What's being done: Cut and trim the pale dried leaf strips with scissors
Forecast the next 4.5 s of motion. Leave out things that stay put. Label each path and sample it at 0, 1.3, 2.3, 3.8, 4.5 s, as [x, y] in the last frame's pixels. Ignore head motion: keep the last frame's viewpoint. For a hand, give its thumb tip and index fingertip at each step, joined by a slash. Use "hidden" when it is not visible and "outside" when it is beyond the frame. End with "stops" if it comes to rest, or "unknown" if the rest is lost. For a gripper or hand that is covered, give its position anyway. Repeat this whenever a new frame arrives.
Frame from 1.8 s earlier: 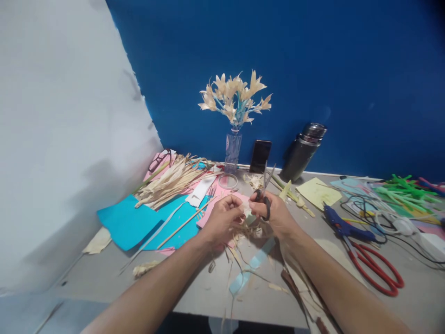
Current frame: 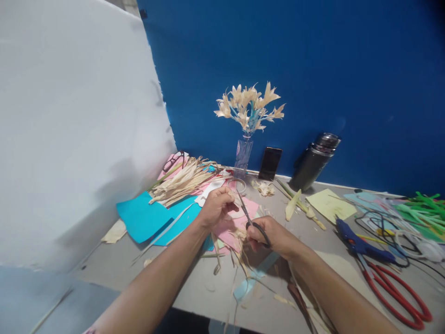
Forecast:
black-handled scissors: [249, 220] [271, 202] [275, 200] stops
small pale dried leaf piece: [235, 197] [255, 213] stops
left hand: [236, 199]/[232, 200] [259, 212]/[251, 215] [261, 218]/[254, 221] [261, 218]/[252, 222] [260, 216]/[253, 218]
right hand: [245, 229]/[254, 247] [254, 213]/[260, 210] [265, 212]/[264, 215] [261, 212]/[263, 210] [262, 207]/[265, 206]

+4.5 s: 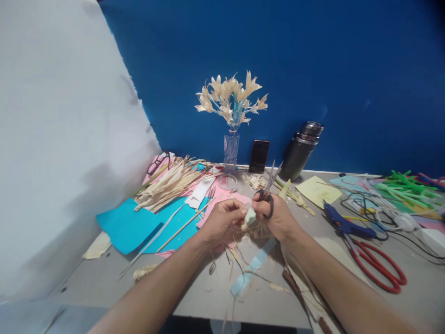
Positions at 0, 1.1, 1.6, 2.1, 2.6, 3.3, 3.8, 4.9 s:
black-handled scissors: [266, 193] [267, 190] [264, 195] [243, 205] [238, 211] stops
small pale dried leaf piece: [248, 210] [240, 208] [246, 213] [227, 191] stops
left hand: [250, 211]/[243, 214] [242, 205]/[236, 209] [248, 213]/[244, 215] [230, 193]/[228, 200] stops
right hand: [251, 202]/[255, 200] [255, 199]/[253, 204] [249, 209]/[252, 206] [234, 216]/[239, 225] [232, 218]/[239, 236] [228, 222]/[240, 239] stops

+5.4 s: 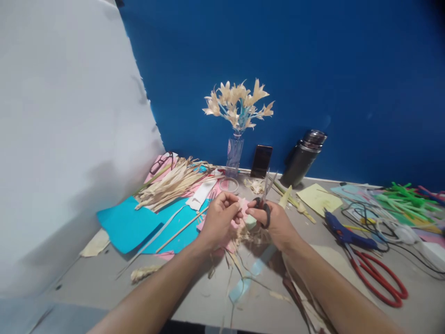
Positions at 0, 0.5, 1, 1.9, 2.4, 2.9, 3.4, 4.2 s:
black-handled scissors: [264, 200] [267, 199] [271, 188] [260, 220] [258, 230] stops
small pale dried leaf piece: [242, 205] [253, 217] [243, 202] [235, 199] stops
left hand: [243, 203]/[238, 203] [256, 216]/[249, 218] [246, 206]/[241, 209] [238, 204]/[233, 200] [236, 209]/[234, 193] [236, 211]/[235, 196] [237, 210]/[233, 196] [240, 205]/[233, 194]
right hand: [246, 211]/[249, 208] [252, 212]/[254, 209] [258, 195]/[256, 201] [258, 236]/[256, 235] [259, 246]/[265, 256] [257, 245]/[265, 258] [255, 246]/[265, 257] [254, 243]/[267, 252]

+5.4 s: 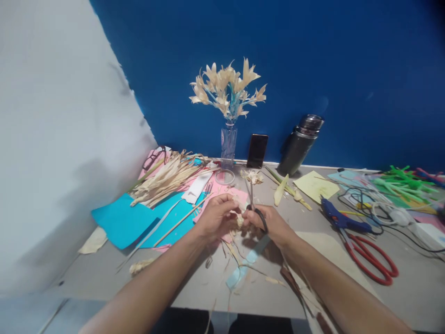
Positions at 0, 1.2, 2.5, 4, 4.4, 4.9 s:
black-handled scissors: [252, 206] [243, 218] [243, 218] [243, 219] [244, 221] [258, 203]
small pale dried leaf piece: [241, 208] [232, 199] [232, 199] [231, 198] [229, 199] [242, 213]
left hand: [242, 204]/[236, 207] [234, 202]/[229, 203] [234, 205]/[229, 205] [233, 205]/[229, 205] [232, 205]/[227, 205] [244, 215]/[237, 215]
right hand: [243, 216]/[246, 220] [237, 230]/[249, 244] [236, 228]/[249, 241] [240, 234]/[245, 239] [237, 237]/[252, 243] [243, 222]/[246, 214]

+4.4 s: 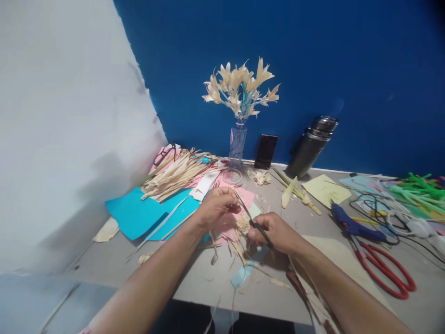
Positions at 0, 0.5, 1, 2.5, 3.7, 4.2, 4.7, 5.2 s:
black-handled scissors: [251, 220] [267, 203] [273, 202] [275, 203] [279, 200] [279, 202] [275, 201] [276, 197]
small pale dried leaf piece: [237, 197] [249, 212] [255, 212] [257, 217] [259, 212] [255, 204] [253, 207] [253, 213]
left hand: [240, 203]/[235, 203] [252, 214]/[245, 213] [260, 213]/[253, 214] [258, 216]/[257, 217] [259, 213]/[253, 218] [262, 211]/[255, 211] [257, 211]/[249, 208] [251, 208]/[247, 208]
right hand: [244, 236]/[259, 243] [251, 221]/[253, 214] [256, 216]/[259, 210] [258, 219]/[262, 213] [262, 212]/[262, 208] [259, 207]/[263, 205] [259, 207]/[262, 206] [262, 206]/[265, 201]

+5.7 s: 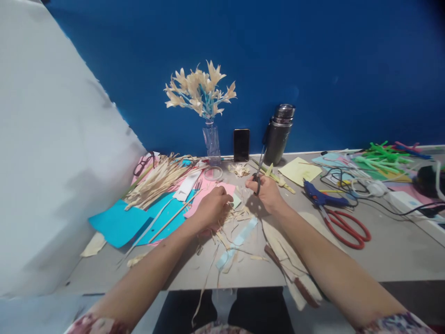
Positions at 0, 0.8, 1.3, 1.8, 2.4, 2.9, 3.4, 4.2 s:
black-handled scissors: [258, 173] [267, 170] [233, 198] [245, 179] [244, 181] [243, 184] [231, 202] [232, 212]
small pale dried leaf piece: [230, 201] [236, 165] hidden hidden hidden hidden hidden hidden
flat pale dried leaf strip: hidden [217, 189] [217, 189] [215, 193] [212, 197] [208, 179] [208, 181] [210, 192]
left hand: [228, 207]/[233, 206] [237, 164]/[237, 166] [240, 191]/[248, 189] [235, 181]/[239, 177] [213, 204]/[214, 203] [213, 186]/[210, 195] [216, 190]/[212, 194] [220, 196]/[215, 201]
right hand: [246, 183]/[248, 183] [256, 171]/[258, 177] [242, 206]/[237, 206] [246, 187]/[243, 182] [248, 187]/[247, 184] [238, 189]/[239, 192] [230, 214]/[236, 213] [233, 222]/[243, 224]

